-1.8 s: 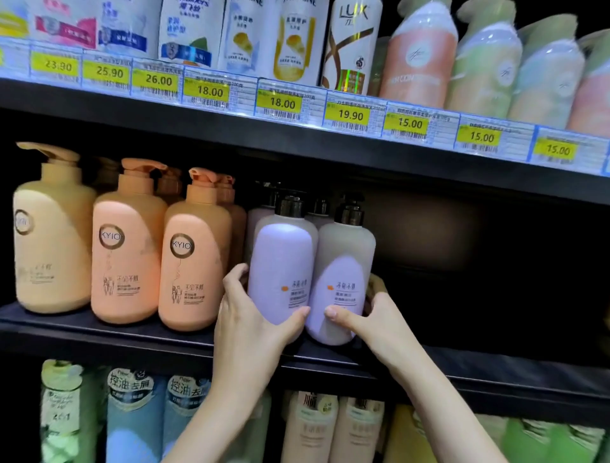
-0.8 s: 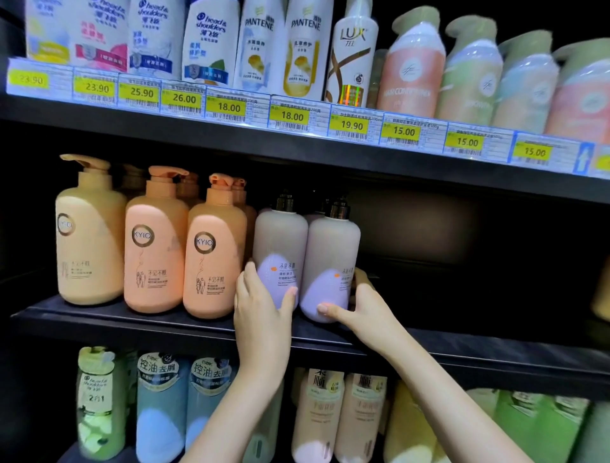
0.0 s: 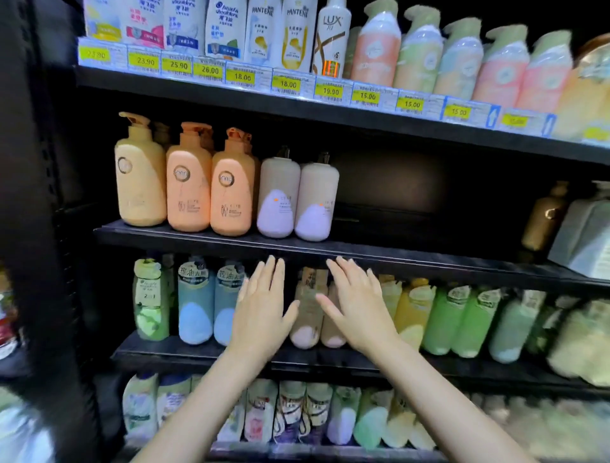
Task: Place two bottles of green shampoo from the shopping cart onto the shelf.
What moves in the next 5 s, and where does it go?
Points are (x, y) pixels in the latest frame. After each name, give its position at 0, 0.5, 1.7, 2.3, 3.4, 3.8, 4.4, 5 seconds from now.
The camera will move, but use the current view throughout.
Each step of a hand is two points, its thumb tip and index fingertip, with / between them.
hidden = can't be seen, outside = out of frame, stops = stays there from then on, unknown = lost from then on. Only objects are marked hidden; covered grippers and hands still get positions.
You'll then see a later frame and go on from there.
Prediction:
left hand: (298, 298)/(280, 257) outside outside outside outside outside outside unknown
right hand: (321, 293)/(329, 258) outside outside outside outside outside outside outside

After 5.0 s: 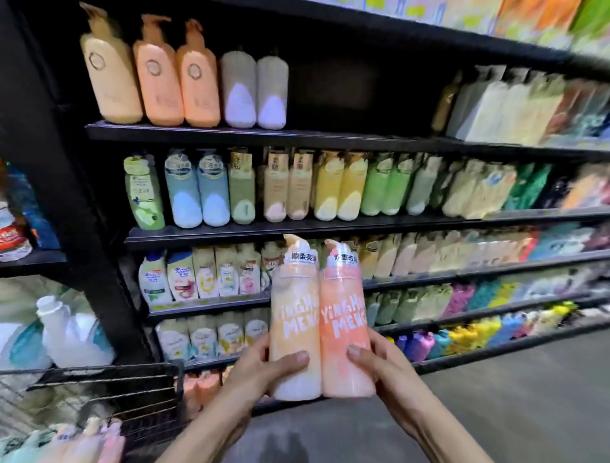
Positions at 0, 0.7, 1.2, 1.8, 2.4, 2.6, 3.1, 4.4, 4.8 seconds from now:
peach Yinghua Meng shampoo bottle: (295, 327) (346, 161) (336, 97) (322, 96) (313, 94) (306, 94) (304, 90) (310, 88) (328, 80)
pink Yinghua Meng shampoo bottle: (345, 327) (377, 166) (361, 103) (346, 98) (337, 96) (330, 95) (325, 93) (329, 90) (346, 83)
left hand: (309, 374)/(304, 345) (357, 184)/(337, 177) (346, 110)/(331, 112) (327, 119)/(312, 100) (314, 118)/(300, 113) (309, 116)/(291, 108) (311, 119)/(290, 107) (314, 119)/(298, 114) (289, 168)/(264, 143)
right hand: (346, 358)/(333, 333) (382, 179)/(366, 179) (362, 112)/(351, 113) (339, 119)/(344, 102) (329, 120)/(335, 106) (321, 119)/(328, 106) (318, 118)/(325, 106) (322, 115)/(331, 107) (295, 147)/(290, 132)

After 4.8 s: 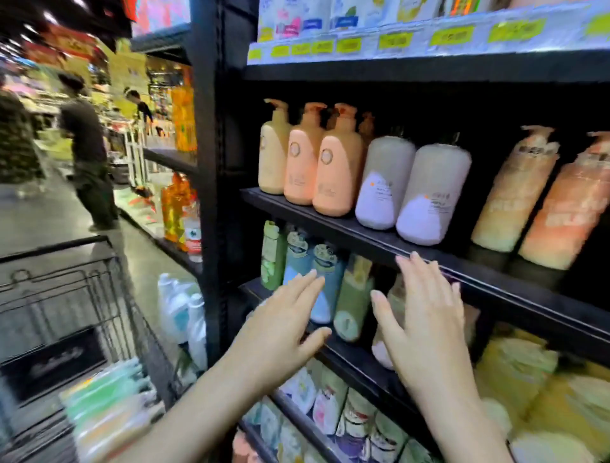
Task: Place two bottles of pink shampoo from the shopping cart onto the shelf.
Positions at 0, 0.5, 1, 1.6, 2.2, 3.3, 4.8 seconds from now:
peach Yinghua Meng shampoo bottle: (110, 423) (110, 423) (110, 423) (110, 423) (110, 423) (83, 446) (289, 456)
peach Yinghua Meng shampoo bottle: (116, 437) (116, 437) (116, 437) (116, 437) (116, 437) (80, 457) outside
left hand: (340, 322)/(330, 264) outside outside (14, 438)/(35, 424) (86, 430)/(91, 422) (60, 456)/(69, 443) outside
right hand: (378, 291)/(398, 261) outside/(57, 453) outside/(30, 461) (44, 457)/(83, 454) (81, 438)/(104, 457) outside outside

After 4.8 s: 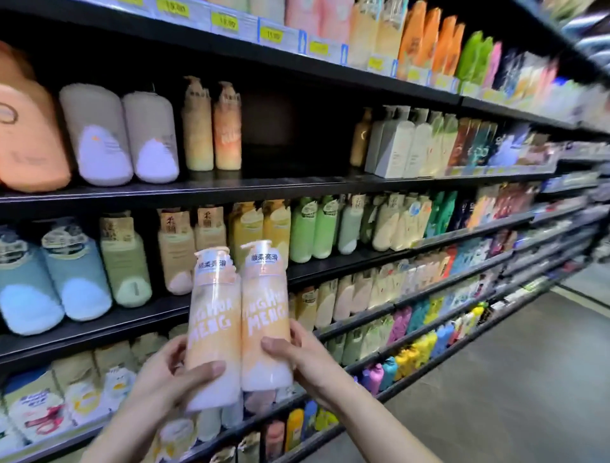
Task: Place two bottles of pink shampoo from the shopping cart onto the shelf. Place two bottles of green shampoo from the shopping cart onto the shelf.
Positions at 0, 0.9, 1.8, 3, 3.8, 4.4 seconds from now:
peach Yinghua Meng shampoo bottle: (213, 334) (220, 138) (210, 137) (201, 132) hidden hidden
peach Yinghua Meng shampoo bottle: (265, 323) (255, 137) (245, 138) (234, 132) hidden hidden
left hand: (227, 399)/(217, 345) (240, 163)/(217, 145) (227, 165)/(201, 157) (215, 161)/(191, 154) (62, 459)/outside outside
right hand: (259, 350)/(262, 326) (252, 152)/(250, 148) (242, 167)/(249, 150) (229, 163)/(240, 145) (107, 379)/(93, 355) outside

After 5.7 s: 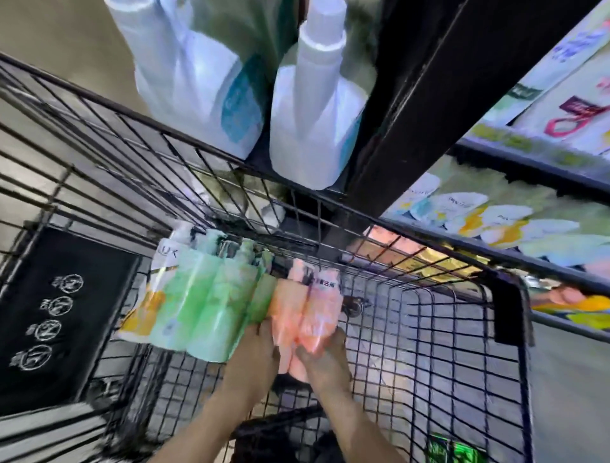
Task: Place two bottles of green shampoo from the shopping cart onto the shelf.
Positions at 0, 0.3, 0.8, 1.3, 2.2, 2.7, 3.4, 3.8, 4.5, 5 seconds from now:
pink Yinghua Meng shampoo bottle: (287, 313) (288, 310) (302, 338) (372, 450) hidden hidden hidden hidden hidden hidden
pink Yinghua Meng shampoo bottle: (318, 320) (345, 343) (367, 364) outside hidden hidden hidden hidden hidden hidden
left hand: (274, 345)/(270, 319) (297, 340)/(268, 319) (326, 365)/(288, 347) outside/(343, 427) unknown
right hand: (290, 344)/(325, 333) (325, 367)/(342, 354) (348, 384)/(363, 365) outside/(437, 444) unknown

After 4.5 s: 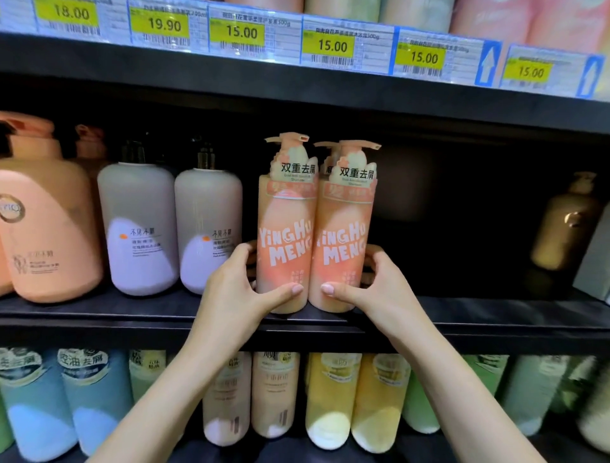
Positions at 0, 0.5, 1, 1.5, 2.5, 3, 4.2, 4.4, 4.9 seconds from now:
left hand: (300, 289)/(270, 248) (299, 285)/(271, 254) (280, 309)/(240, 255) unknown
right hand: (321, 286)/(348, 245) (320, 285)/(345, 248) (337, 281)/(368, 235) unknown

